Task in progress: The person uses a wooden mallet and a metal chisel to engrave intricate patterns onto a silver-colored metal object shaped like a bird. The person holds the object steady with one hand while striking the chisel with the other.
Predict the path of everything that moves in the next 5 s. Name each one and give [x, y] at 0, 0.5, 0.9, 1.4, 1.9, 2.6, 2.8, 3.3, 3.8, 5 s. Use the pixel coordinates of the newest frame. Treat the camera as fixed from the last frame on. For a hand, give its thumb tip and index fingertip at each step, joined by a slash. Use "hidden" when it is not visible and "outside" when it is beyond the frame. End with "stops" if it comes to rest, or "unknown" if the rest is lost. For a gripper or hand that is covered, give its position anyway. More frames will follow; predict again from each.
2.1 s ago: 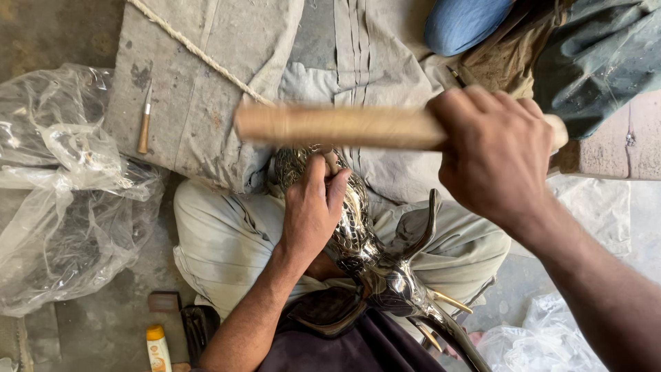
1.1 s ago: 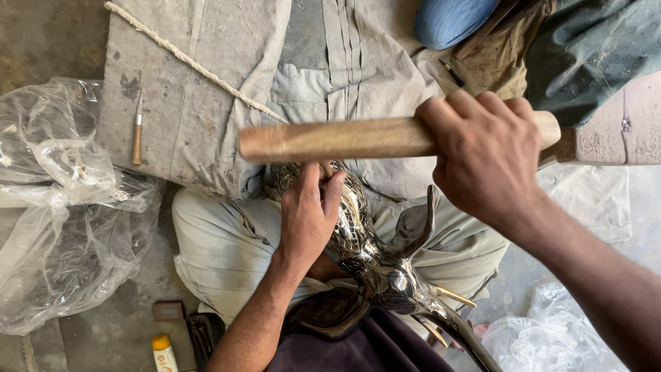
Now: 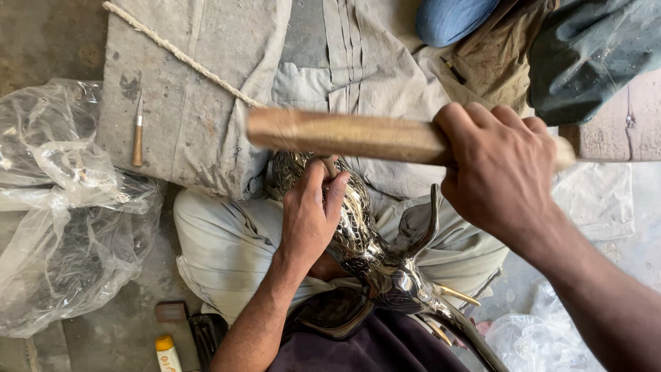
wooden mallet stick: [408, 141] [372, 116] [370, 131] [376, 85] [368, 132] [381, 157] [362, 138] [384, 152] [394, 142] [432, 48]
small metal chisel: [330, 167] [331, 166] [310, 168] [338, 172] [334, 167] [341, 174] [338, 170] [338, 171] [310, 165] [338, 170]
left hand: [345, 177]/[335, 172] [346, 178]/[338, 165] [330, 172]/[325, 163] [353, 182]/[343, 167] [351, 179]/[343, 172] [353, 178]/[344, 167] [352, 179]/[343, 169] [351, 178]/[343, 174] [333, 171]/[328, 165] [351, 185]/[343, 178]
right hand: [453, 151]/[449, 139] [450, 155]/[444, 143] [442, 164]/[446, 145] [406, 167]/[448, 138] [428, 151]/[449, 148] [435, 159]/[452, 162] [433, 158]/[447, 168] [437, 162]/[453, 166] [448, 177]/[471, 159] [428, 150]/[428, 129]

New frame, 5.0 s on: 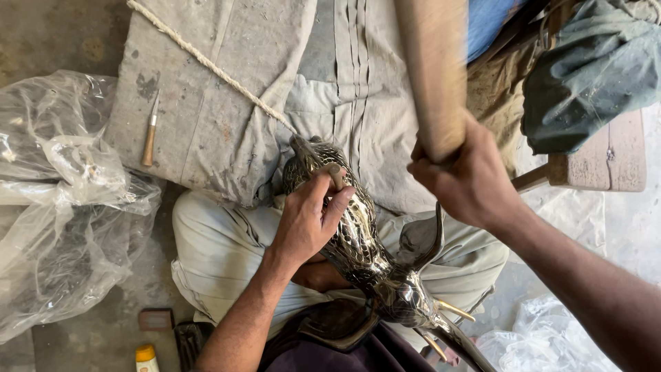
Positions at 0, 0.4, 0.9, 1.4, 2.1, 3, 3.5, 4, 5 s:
wooden mallet stick: [436, 72] [376, 114] [424, 67] [443, 64] [390, 100] [387, 125] [396, 146] [438, 75] [405, 95]
right hand: [426, 164]/[428, 145] [426, 162]/[422, 140] [426, 162]/[428, 148] [422, 157]/[427, 152] [432, 164]/[430, 149] [450, 164]/[437, 148] [449, 162]/[437, 145] [435, 165]/[439, 153] [437, 159]/[442, 143]

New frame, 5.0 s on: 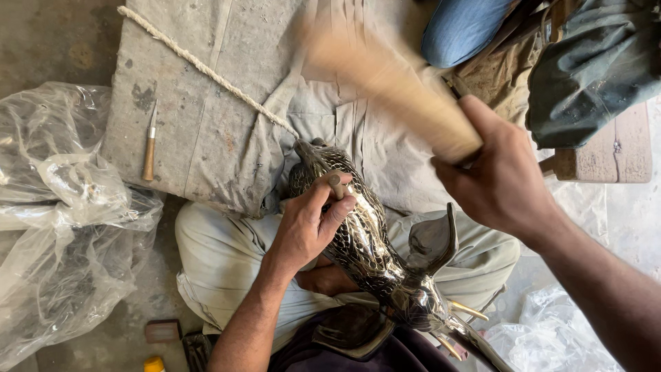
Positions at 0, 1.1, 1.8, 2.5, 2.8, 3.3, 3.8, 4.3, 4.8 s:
wooden mallet stick: [408, 98] [514, 226] [545, 271] outside [514, 172] [429, 185] [434, 199] [423, 172] [418, 177]
small metal chisel: [337, 188] [243, 243] [279, 285] [341, 203] [343, 196] [343, 191] [328, 191] stops
left hand: [348, 202]/[346, 184] [255, 242]/[249, 230] [297, 292]/[291, 276] [359, 215]/[345, 198] [359, 212]/[345, 196] [358, 205]/[344, 194] [347, 201]/[338, 198] [351, 204]/[341, 194] [352, 203]/[340, 196]
right hand: [442, 162]/[447, 146] [490, 253]/[494, 251] [507, 270]/[506, 275] [601, 296]/[655, 262] [541, 264]/[600, 204] [467, 209]/[471, 188] [479, 236]/[490, 202] [480, 216]/[496, 174] [451, 177]/[448, 163]

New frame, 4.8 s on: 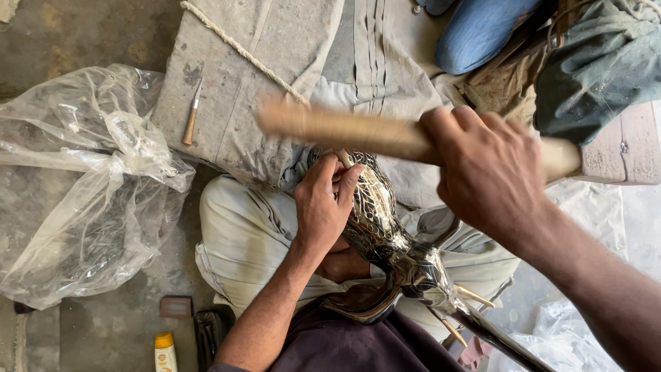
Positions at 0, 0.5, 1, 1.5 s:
wooden mallet stick: [418, 139] [451, 156] [534, 232] [527, 262]
small metal chisel: [345, 160] [347, 164] [283, 251] [325, 266]
left hand: [361, 169]/[351, 165] [354, 171]/[347, 167] [300, 257]/[296, 254] [339, 279]/[335, 269]
right hand: [447, 138]/[444, 126] [473, 162]/[466, 146] [498, 269]/[503, 264] [476, 305]/[495, 292]

